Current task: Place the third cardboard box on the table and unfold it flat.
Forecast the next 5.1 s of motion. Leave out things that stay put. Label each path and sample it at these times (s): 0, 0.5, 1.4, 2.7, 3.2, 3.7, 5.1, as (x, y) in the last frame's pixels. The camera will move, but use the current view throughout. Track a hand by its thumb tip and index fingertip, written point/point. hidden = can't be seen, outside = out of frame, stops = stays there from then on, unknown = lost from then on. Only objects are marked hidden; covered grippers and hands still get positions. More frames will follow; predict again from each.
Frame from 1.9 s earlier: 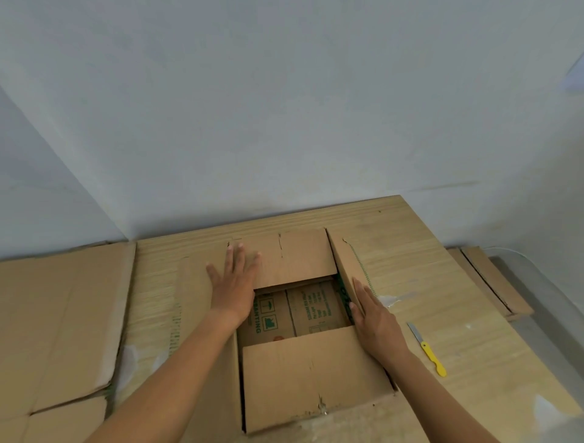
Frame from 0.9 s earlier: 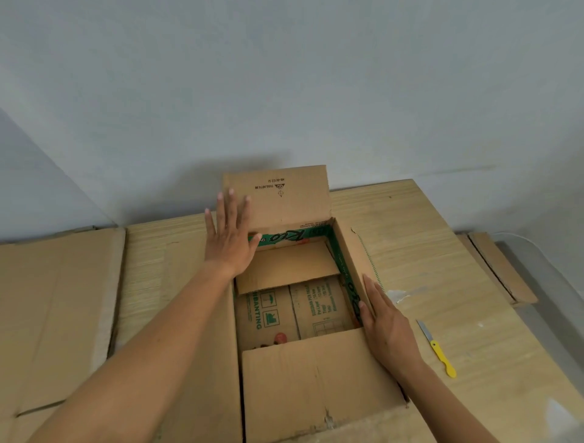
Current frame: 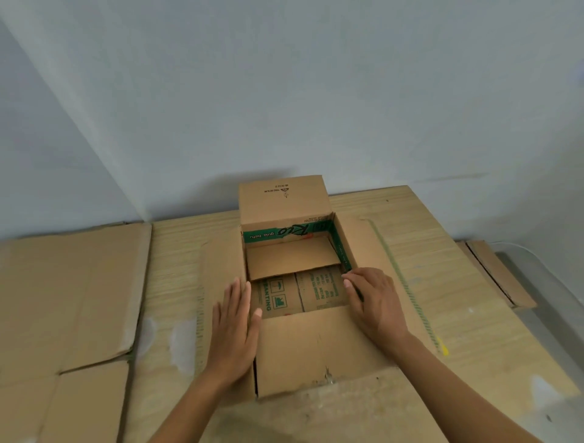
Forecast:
cardboard box with green Rio print: (297, 292) (296, 303) (302, 311) (308, 315) (303, 318) (278, 301) (302, 286)
left hand: (257, 313)/(244, 280) (248, 316)/(241, 286) (231, 333)/(193, 315) (258, 310)/(249, 274) (208, 305)/(236, 277) (267, 224)/(275, 193) (280, 247)/(272, 223)
right hand: (349, 280)/(345, 280) (332, 308)/(324, 300) (326, 399)/(344, 394) (237, 280)/(243, 252) (229, 287)/(236, 248) (298, 207)/(275, 193) (304, 299)/(308, 249)

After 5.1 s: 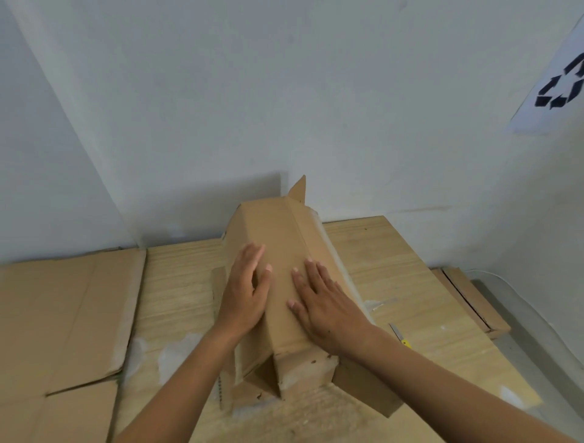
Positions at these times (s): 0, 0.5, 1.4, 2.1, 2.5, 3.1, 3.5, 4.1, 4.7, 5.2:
cardboard box with green Rio print: (287, 297) (283, 299) (316, 303) (303, 294) (296, 287) (273, 288) (275, 290) (273, 291) (277, 308) (270, 312)
left hand: (268, 264)/(262, 243) (231, 287)/(225, 275) (300, 220)/(287, 193) (284, 241)/(301, 228) (281, 247)/(264, 207) (201, 246)/(211, 222) (188, 230)/(179, 224) (204, 255)/(176, 230) (258, 345)/(249, 338) (237, 384)/(226, 377)
right hand: (289, 302)/(293, 265) (308, 304)/(306, 266) (345, 276)/(341, 252) (306, 252)/(323, 231) (299, 256)/(313, 227) (292, 251)/(296, 217) (292, 260)/(298, 226) (290, 257)/(297, 226) (292, 260)/(302, 229) (282, 257)/(294, 228)

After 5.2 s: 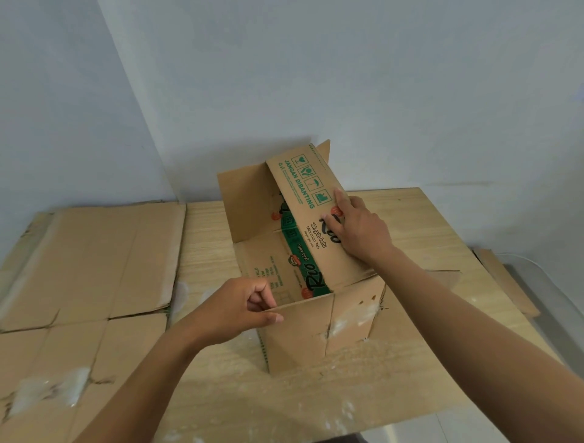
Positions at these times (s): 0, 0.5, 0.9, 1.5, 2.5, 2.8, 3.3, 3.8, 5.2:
cardboard box with green Rio print: (312, 260) (317, 258) (330, 252) (321, 257) (316, 257) (319, 254) (339, 251) (342, 250) (349, 251)
left hand: (281, 319)/(272, 312) (323, 226)/(331, 202) (335, 180)/(324, 168) (266, 167)/(273, 162) (351, 258)/(342, 225) (349, 248)/(337, 222) (381, 257)/(341, 224) (384, 256)/(341, 226) (290, 271)/(258, 266)
right hand: (324, 212)/(337, 185) (327, 206)/(345, 176) (346, 185)/(330, 180) (327, 235)/(328, 209) (381, 233)/(379, 221) (423, 232)/(422, 231) (409, 229)/(397, 232) (395, 252)/(380, 243) (417, 229)/(417, 208)

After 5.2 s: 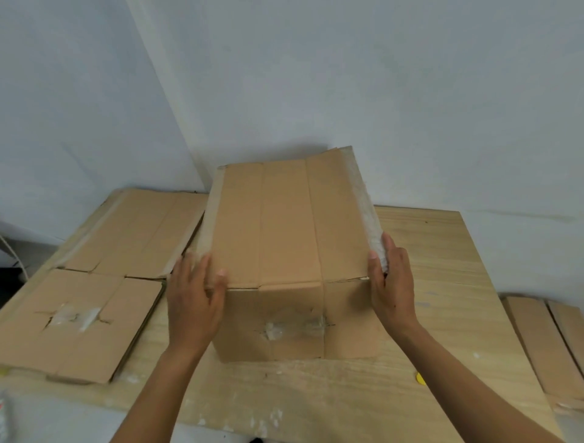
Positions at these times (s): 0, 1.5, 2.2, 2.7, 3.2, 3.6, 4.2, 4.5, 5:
cardboard box with green Rio print: (292, 260) (255, 265) (271, 280) (272, 282) (273, 285) (276, 284) stops
left hand: (222, 267)/(208, 257) (183, 256)/(181, 240) (224, 256)/(216, 248) (240, 297)/(238, 278) (257, 322)/(259, 301) (269, 337)/(273, 318) (268, 286)/(267, 268) (271, 284)/(268, 265) (279, 249)/(277, 231)
right hand: (374, 253)/(385, 231) (333, 280)/(353, 261) (327, 265)/(344, 255) (303, 305)/(310, 299) (281, 315)/(293, 298) (274, 328)/(283, 312) (284, 281)/(299, 270) (284, 281)/(298, 268) (292, 246)/(304, 233)

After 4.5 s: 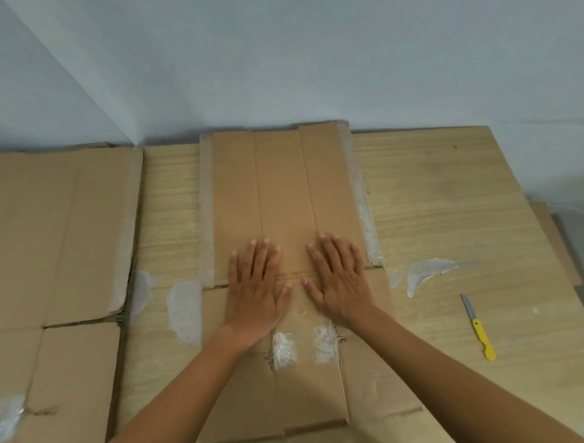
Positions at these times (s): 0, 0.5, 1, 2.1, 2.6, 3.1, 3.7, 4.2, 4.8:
cardboard box with green Rio print: (292, 274) (291, 258) (290, 246) (295, 286) (309, 357) (336, 441) outside outside outside
left hand: (288, 281)/(273, 250) (282, 223)/(269, 193) (279, 178)/(265, 152) (257, 271)/(232, 241) (209, 317)/(189, 293) (221, 359)/(187, 325) outside outside outside
right hand: (305, 273)/(315, 245) (299, 214)/(308, 189) (290, 176)/(297, 150) (321, 262)/(331, 233) (389, 291)/(398, 266) (405, 319)/(413, 281) (229, 294)/(244, 251) (124, 290)/(136, 264) (37, 360)/(92, 294)

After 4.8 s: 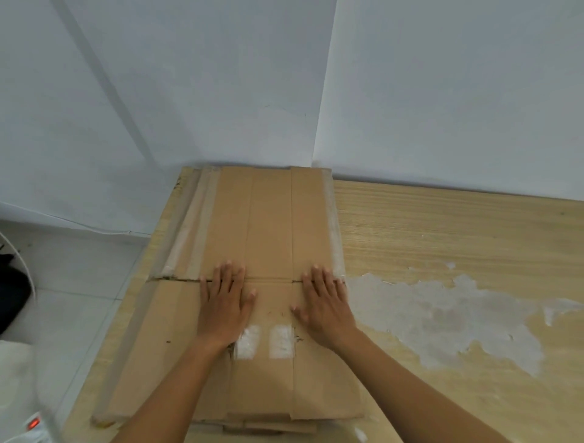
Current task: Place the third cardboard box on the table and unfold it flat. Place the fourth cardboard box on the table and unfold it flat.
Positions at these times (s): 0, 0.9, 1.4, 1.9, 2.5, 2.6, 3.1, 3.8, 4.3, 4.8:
cardboard box with green Rio print: (271, 283) (230, 250) stops
left hand: (251, 291)/(236, 261) (504, 354)/(482, 316) outside outside outside outside outside outside outside outside
right hand: (293, 301)/(306, 269) (536, 362)/(538, 333) outside outside outside outside outside outside outside outside

